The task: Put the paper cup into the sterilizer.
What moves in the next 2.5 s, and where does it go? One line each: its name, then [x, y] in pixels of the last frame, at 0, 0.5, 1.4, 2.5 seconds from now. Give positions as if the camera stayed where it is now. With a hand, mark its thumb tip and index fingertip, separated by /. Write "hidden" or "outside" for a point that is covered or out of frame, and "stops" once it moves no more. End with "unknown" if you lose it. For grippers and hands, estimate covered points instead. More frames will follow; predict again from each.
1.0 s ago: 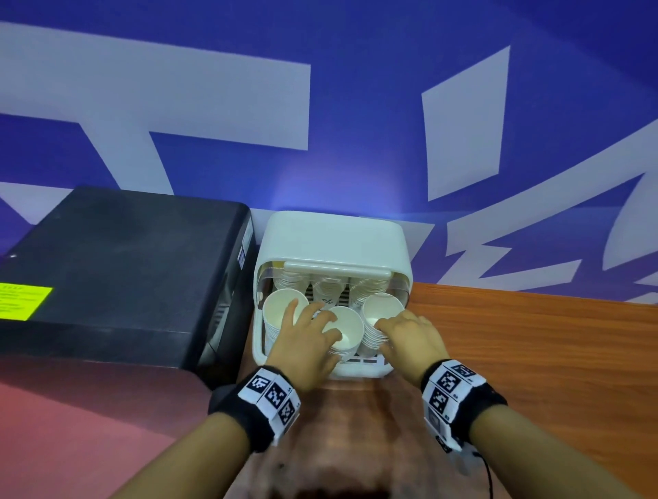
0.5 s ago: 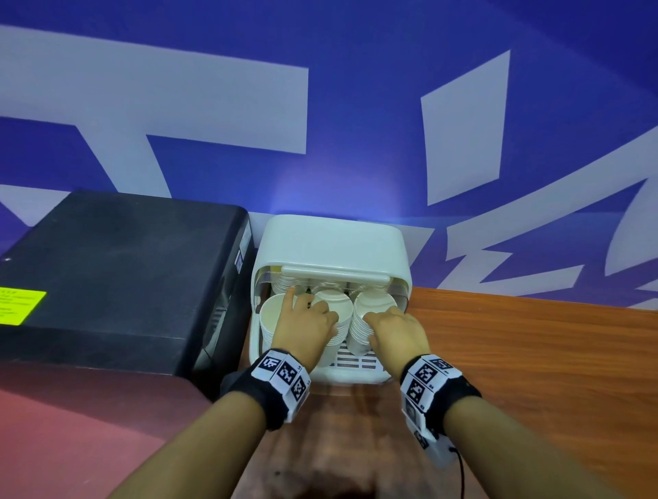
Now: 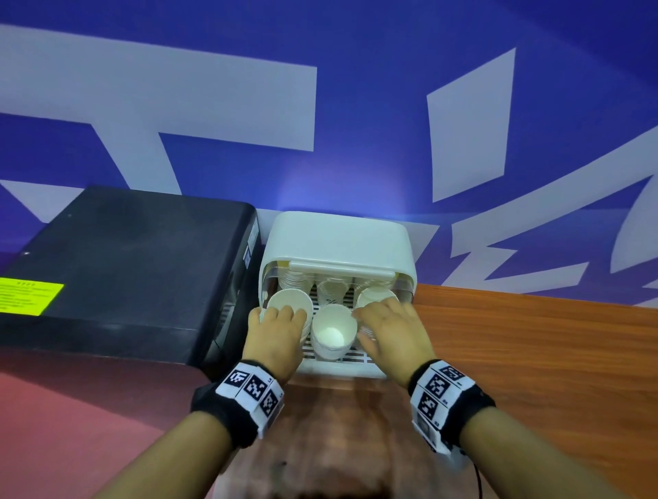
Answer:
stack of white paper cups: [334, 331] [330, 330] [335, 308] [335, 308]
clear sterilizer lid with white handle: [337, 271] [337, 271] [342, 272] [335, 322]
left hand: [301, 341]/[301, 317] [293, 317]/[299, 309] [300, 300]/[308, 266] [286, 390]/[306, 364]
right hand: [362, 354]/[356, 326] [352, 375]/[356, 365] [389, 301]/[384, 271] [373, 366]/[371, 351]

